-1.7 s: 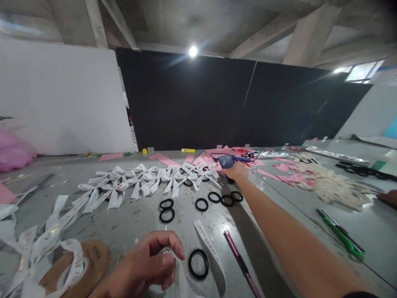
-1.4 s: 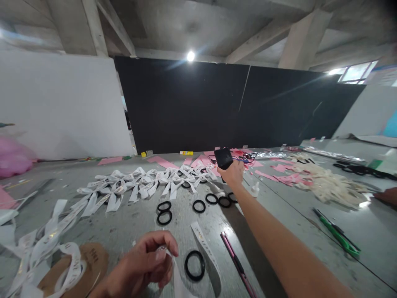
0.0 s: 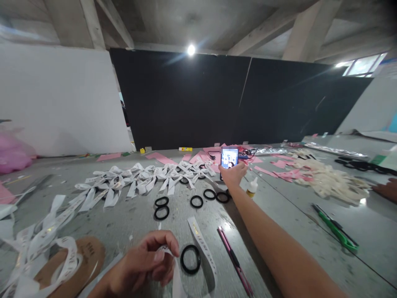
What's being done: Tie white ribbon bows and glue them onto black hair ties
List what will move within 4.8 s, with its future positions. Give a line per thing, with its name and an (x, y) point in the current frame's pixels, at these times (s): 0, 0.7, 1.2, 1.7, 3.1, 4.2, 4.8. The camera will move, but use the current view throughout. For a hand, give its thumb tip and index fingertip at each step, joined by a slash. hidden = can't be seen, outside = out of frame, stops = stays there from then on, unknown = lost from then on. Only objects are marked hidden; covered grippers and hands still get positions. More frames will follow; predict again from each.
black smartphone: (229, 160) (214, 151) (158, 191) (162, 192) (166, 192) (221, 167) (228, 175)
white ribbon strip with gold lettering: (177, 280) (180, 256) (180, 254) (179, 257) (178, 260) (179, 257) (191, 255)
left hand: (163, 256)/(176, 258) (168, 219)/(171, 217) (166, 224)/(159, 207) (167, 225)/(163, 210) (171, 229)/(163, 205) (176, 234)/(176, 214) (184, 239)/(183, 218)
right hand: (220, 166)/(238, 160) (202, 157)/(215, 150) (157, 191)/(163, 183) (170, 177)/(170, 180) (147, 209)/(170, 181) (218, 172)/(230, 164) (190, 246)/(185, 233)

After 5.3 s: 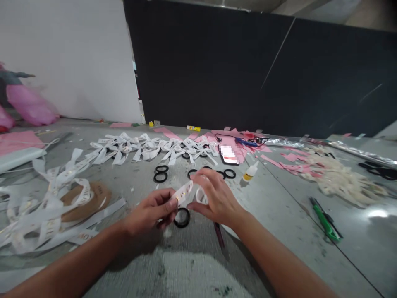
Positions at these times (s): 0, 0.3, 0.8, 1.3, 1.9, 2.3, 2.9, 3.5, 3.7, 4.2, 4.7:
white ribbon strip with gold lettering: (185, 194) (187, 205) (171, 189) (179, 196) (182, 193) (177, 196) (169, 193) (180, 208) (180, 208) (182, 207) (183, 206)
left hand: (180, 201)/(174, 211) (181, 217)/(181, 221) (170, 199)/(177, 180) (184, 203)/(183, 190) (183, 196)/(182, 198) (176, 189)/(172, 196) (152, 170)/(148, 176) (181, 194)/(178, 195) (181, 193)/(178, 199) (183, 197)/(179, 202) (183, 199)/(178, 205)
right hand: (190, 199)/(190, 180) (193, 194)/(185, 190) (190, 200)/(177, 192) (180, 202)/(176, 210) (183, 196)/(181, 188) (187, 200)/(186, 183) (191, 226)/(175, 211) (180, 200)/(179, 203) (181, 198)/(180, 199) (183, 195)/(183, 198) (185, 193)/(184, 196)

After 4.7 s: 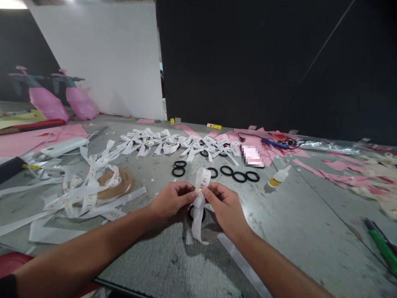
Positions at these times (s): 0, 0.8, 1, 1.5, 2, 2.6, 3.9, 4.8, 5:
left hand: (200, 193)/(194, 199) (201, 195)/(194, 200) (200, 193)/(193, 197) (197, 188)/(191, 193) (199, 189)/(191, 195) (187, 178)/(185, 184) (189, 178)/(185, 184) (200, 195)/(194, 200) (199, 192)/(192, 198)
right hand: (202, 188)/(201, 191) (201, 189)/(200, 192) (200, 191)/(199, 191) (199, 192)/(197, 195) (198, 192)/(198, 196) (200, 196)/(205, 177) (214, 183)/(212, 213) (199, 191)/(202, 201) (203, 186)/(204, 193)

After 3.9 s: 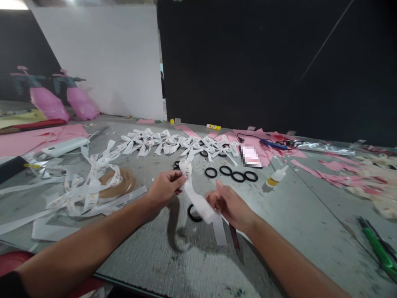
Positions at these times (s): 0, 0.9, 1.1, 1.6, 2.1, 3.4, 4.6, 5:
white ribbon strip with gold lettering: (200, 201) (196, 205) (195, 203) (198, 204) (200, 196) (201, 210) (201, 215) (196, 217)
left hand: (189, 177)/(185, 183) (200, 194)/(194, 199) (199, 191)/(192, 196) (201, 193)/(193, 197) (200, 194)/(196, 186) (198, 191)/(196, 194) (199, 191)/(195, 194) (197, 189)/(194, 198)
right hand: (214, 182)/(211, 211) (199, 190)/(202, 200) (203, 185)/(203, 192) (200, 188)/(201, 194) (203, 186)/(199, 185) (198, 195)/(200, 189) (200, 189)/(197, 193) (198, 190)/(196, 198)

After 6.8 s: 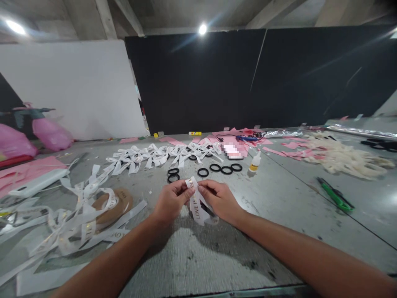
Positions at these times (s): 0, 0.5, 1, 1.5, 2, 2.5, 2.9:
white ribbon strip with gold lettering: (197, 204) (197, 205) (191, 197) (200, 197) (198, 212) (196, 196) (195, 192)
left hand: (197, 189)/(195, 190) (197, 188)/(197, 190) (195, 187)/(194, 192) (193, 200)/(185, 211) (206, 230)/(206, 228) (203, 203)/(199, 205) (200, 195)/(194, 190)
right hand: (198, 188)/(193, 189) (196, 191)/(192, 196) unknown

